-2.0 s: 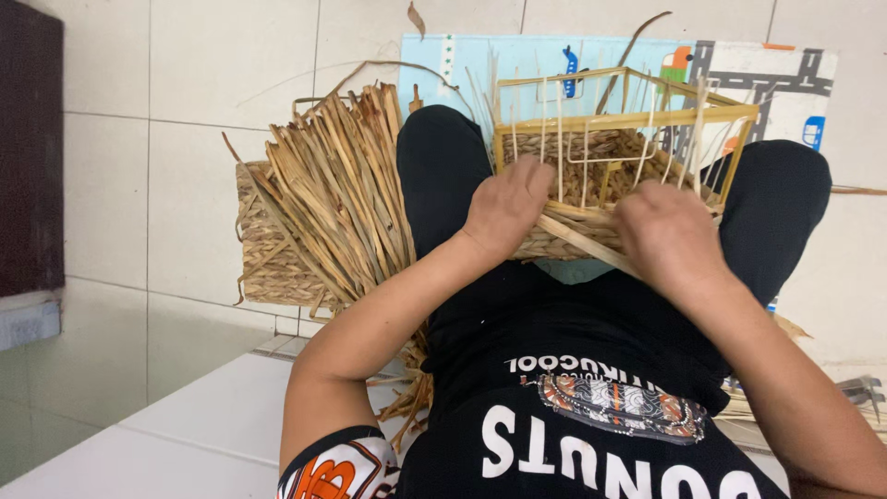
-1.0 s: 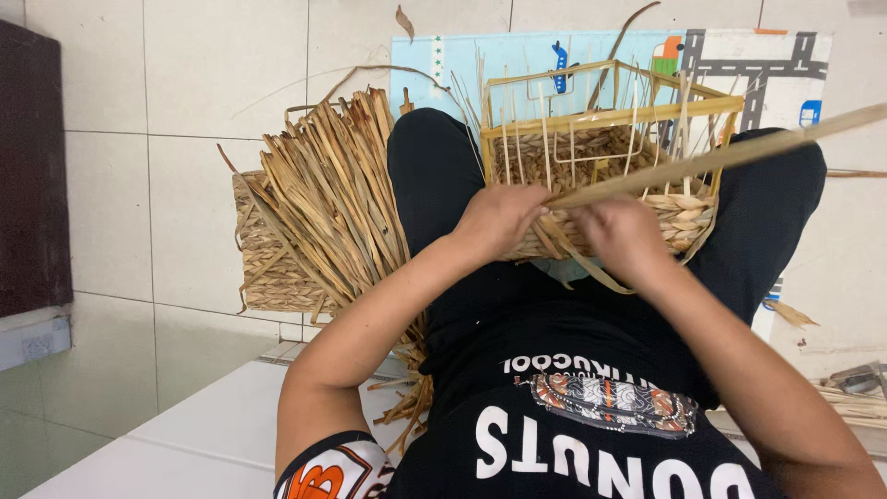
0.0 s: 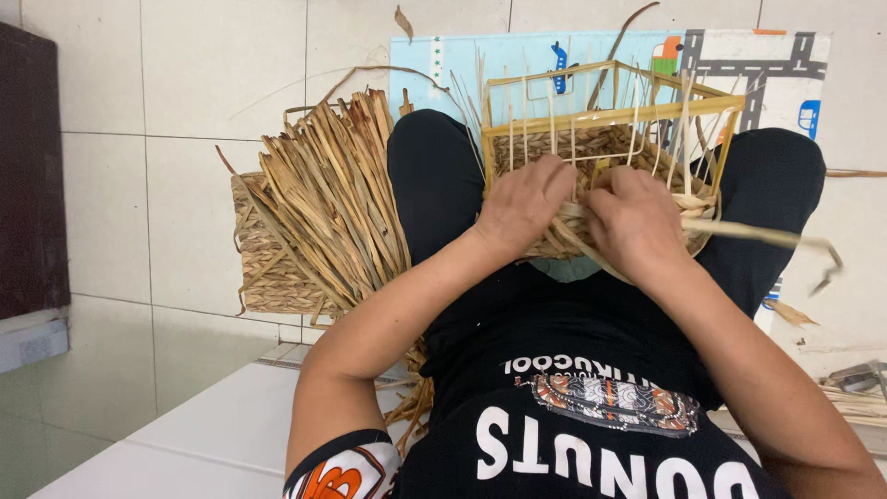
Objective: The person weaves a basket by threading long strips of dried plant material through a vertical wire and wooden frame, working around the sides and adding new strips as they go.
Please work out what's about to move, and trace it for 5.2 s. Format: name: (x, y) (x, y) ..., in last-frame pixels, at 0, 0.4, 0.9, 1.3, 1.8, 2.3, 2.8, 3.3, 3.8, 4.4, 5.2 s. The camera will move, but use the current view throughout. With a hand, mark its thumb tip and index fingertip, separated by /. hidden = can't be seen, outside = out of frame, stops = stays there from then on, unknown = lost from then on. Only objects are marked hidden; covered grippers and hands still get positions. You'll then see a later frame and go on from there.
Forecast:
long pale dried plant strip: (741, 231) (696, 220) (701, 222) (720, 217) (695, 155) (634, 300) (626, 312) (636, 310) (638, 308) (729, 125) (752, 188)
long brownish dried plant strip: (589, 252) (675, 265) (673, 261) (669, 240) (663, 212) (657, 181) (676, 197) (716, 176) (706, 205) (772, 178) (749, 234)
left hand: (559, 195)/(561, 176) (558, 200)/(562, 199) (560, 202)/(561, 199) (567, 220)/(572, 206) (563, 209)/(561, 202) (564, 211)/(562, 208) (566, 202)/(565, 204) (573, 197)/(563, 207) (570, 202)/(573, 199) (583, 205)/(576, 201) (571, 198)/(561, 199)
right hand: (587, 211)/(587, 203) (567, 252)/(578, 234) (575, 236)/(574, 234) (594, 208)/(591, 200) (670, 197)/(692, 184) (584, 251)/(579, 244) (592, 232)/(568, 233) (600, 216)/(614, 216) (655, 252)/(684, 228) (632, 188)/(633, 176) (585, 179)/(580, 169)

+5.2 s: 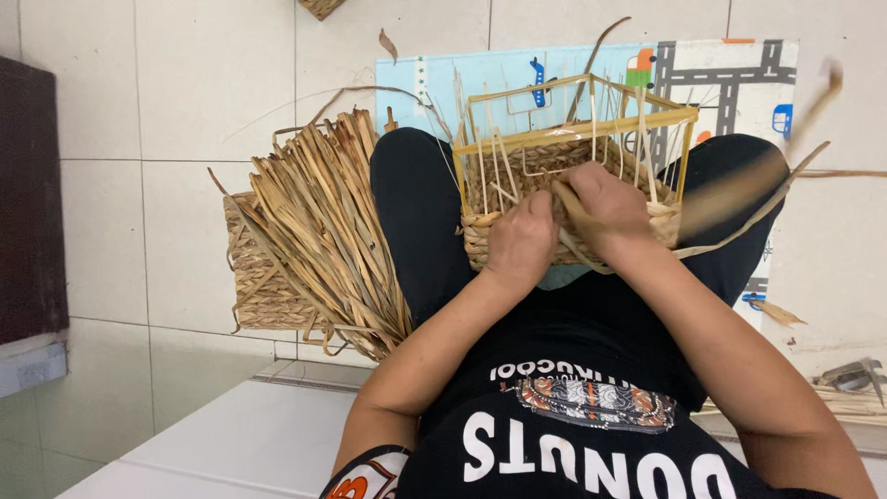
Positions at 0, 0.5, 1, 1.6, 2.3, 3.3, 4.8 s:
long pale dried plant strip: (728, 194) (515, 111) (472, 115) (458, 166) (480, 181) (726, 165) (705, 183)
long brownish dried plant strip: (728, 238) (720, 223) (722, 226) (730, 224) (746, 213) (693, 243) (723, 236)
left hand: (556, 209)/(546, 210) (545, 215)/(548, 210) (556, 210)/(553, 185) (558, 205)/(555, 209) (556, 206)/(559, 201) (575, 196)/(572, 199) (581, 196)/(578, 201)
right hand: (567, 190)/(561, 180) (573, 186)/(583, 196) (596, 200)/(587, 191) (596, 203)/(610, 187) (626, 178)/(639, 175) (801, 192)/(794, 203) (597, 221)/(600, 207)

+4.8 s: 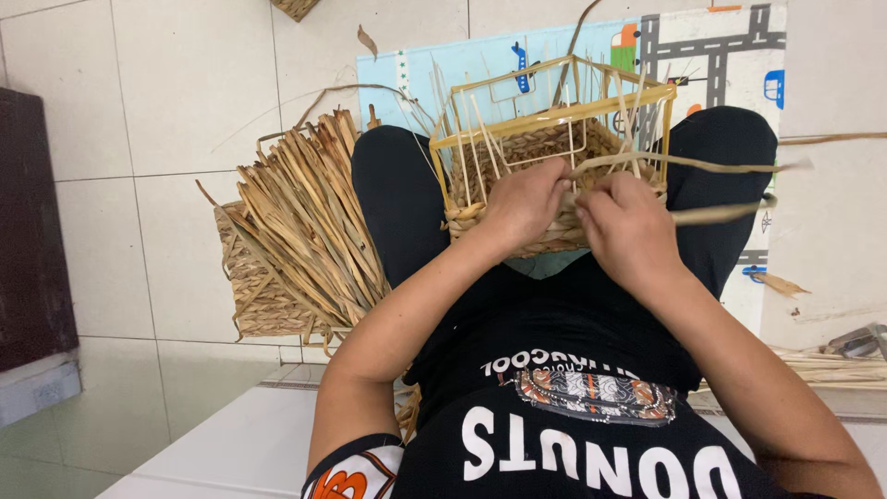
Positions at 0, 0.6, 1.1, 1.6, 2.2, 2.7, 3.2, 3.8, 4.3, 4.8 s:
rectangular woven basket with yellow frame: (554, 161) (550, 161) (548, 157) (546, 160) (548, 159) (546, 162) (551, 159) (540, 156) (535, 162) (539, 165)
long pale dried plant strip: (686, 162) (672, 181) (733, 185) (690, 213) (755, 251) (641, 226) (644, 225) (706, 146) (647, 254) (656, 249)
long brownish dried plant strip: (707, 215) (665, 293) (643, 289) (575, 244) (680, 132) (658, 175) (646, 188) (723, 139) (694, 174) (637, 182)
left hand: (564, 185)/(561, 190) (558, 184)/(561, 182) (576, 190)/(563, 199) (579, 185)/(579, 180) (582, 196)/(574, 200) (585, 197)/(584, 193) (599, 178)/(597, 159) (607, 178)/(602, 190) (601, 179)/(598, 178) (610, 186)/(607, 185)
right hand: (580, 209)/(582, 195) (573, 230)/(572, 229) (621, 193)/(628, 179) (590, 255)/(604, 235) (596, 184)/(590, 170) (651, 192)/(652, 166) (653, 192)/(659, 187) (634, 190)/(628, 176) (645, 183)/(622, 199) (649, 179)/(655, 177)

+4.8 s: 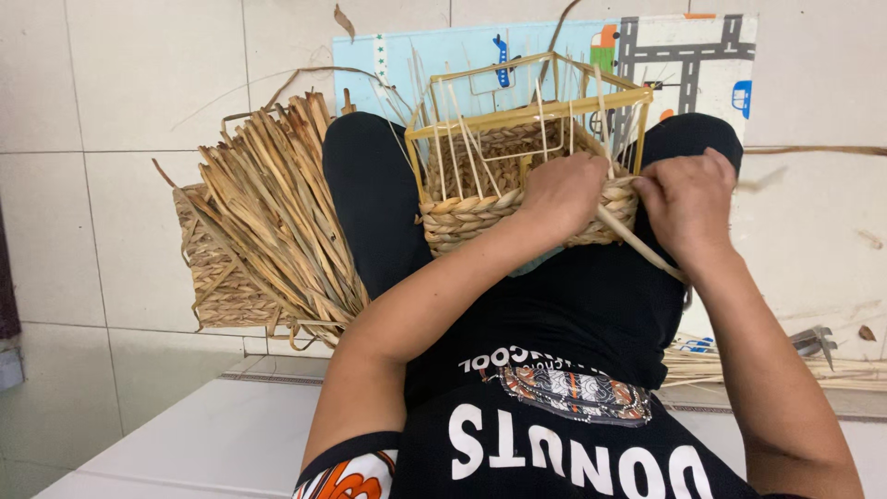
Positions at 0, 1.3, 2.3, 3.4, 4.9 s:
long pale dried plant strip: (640, 247) (635, 242) (635, 242) (661, 245) (672, 166)
long brownish dried plant strip: (626, 180) (650, 213) (650, 213) (797, 191) (693, 195)
long golden dried plant strip: hidden (361, 120) (593, 183) (731, 190) (666, 237)
left hand: (597, 183)/(594, 182) (441, 181)/(437, 172) (414, 162)/(420, 154) (597, 205)/(607, 189) (611, 176)/(603, 181)
right hand: (636, 178)/(642, 176) (498, 265)/(493, 224) (748, 203)/(747, 199) (606, 191)/(606, 175) (680, 162)/(676, 139)

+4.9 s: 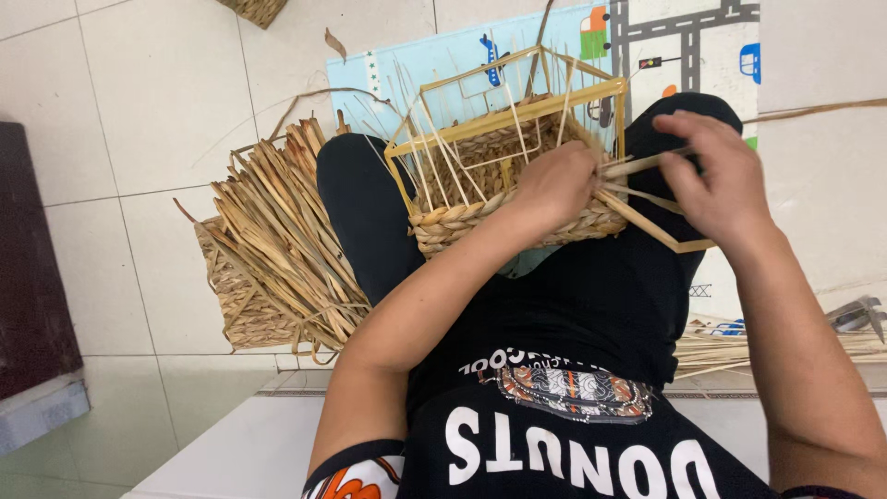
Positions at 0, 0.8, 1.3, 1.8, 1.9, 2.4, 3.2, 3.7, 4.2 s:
long pale dried plant strip: (651, 162) (690, 161) (677, 110) (639, 212) (641, 210) (653, 201) (653, 199) (678, 209) (677, 206)
long brownish dried plant strip: (654, 200) (626, 194) (686, 111) (685, 81) (685, 75) (516, 44) (486, 69) (758, 122) (825, 107)
long golden dried plant strip: (658, 233) (632, 198) (677, 113) (622, 76) (585, 63) (575, 87) (639, 165) (754, 165) (762, 145)
left hand: (595, 176)/(589, 181) (603, 164)/(601, 163) (609, 165)/(598, 172) (604, 176)/(600, 180) (601, 168)/(591, 174) (605, 171)/(602, 184) (605, 176)/(606, 174) (593, 182)/(582, 185) (627, 152)/(625, 153)
right hand: (659, 157)/(653, 134) (627, 213)/(641, 195) (627, 174)/(641, 159) (624, 139)/(625, 133) (609, 136)/(617, 126) (634, 141)/(626, 127) (661, 125)/(673, 122) (846, 139)/(836, 131) (741, 198)/(742, 189)

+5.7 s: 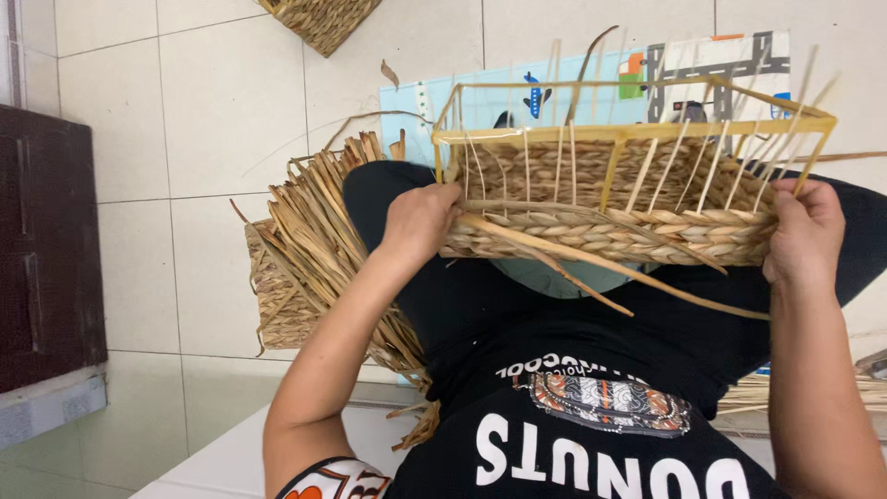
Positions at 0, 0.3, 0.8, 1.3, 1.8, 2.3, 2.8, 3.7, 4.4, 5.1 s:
rectangular woven basket with yellow frame: (624, 183) (631, 195) (629, 190) (638, 194) (636, 187) stops
long pale dried plant strip: (571, 277) (586, 292) (597, 293) (582, 284) (566, 274) (550, 265) (709, 278) (550, 274) (578, 291) (605, 307)
long brownish dried plant strip: (596, 215) (580, 215) (585, 211) (611, 197) (612, 208) (684, 275) (723, 231) (774, 274) (717, 275) hidden
long golden dried plant strip: (610, 266) (616, 281) (620, 285) (724, 333) (721, 336) (601, 306) (539, 219) (549, 226) (730, 296) (737, 320)
left hand: (460, 214)/(454, 209) (474, 223)/(468, 219) (480, 226)/(473, 223) (487, 229)/(484, 224) (491, 229)/(489, 227) (498, 216)/(493, 209) (513, 232)/(518, 218) (518, 223)/(518, 220) (525, 223)/(528, 217) (529, 219)/(526, 209)
right hand: (781, 195)/(781, 187) (792, 200)/(790, 191) (790, 197)/(786, 185) (521, 251)/(511, 238) (524, 251)/(513, 243) (559, 247)/(563, 235) (567, 222)/(569, 209) (561, 239)/(559, 216) (565, 244)/(565, 235) (552, 244)/(549, 250)

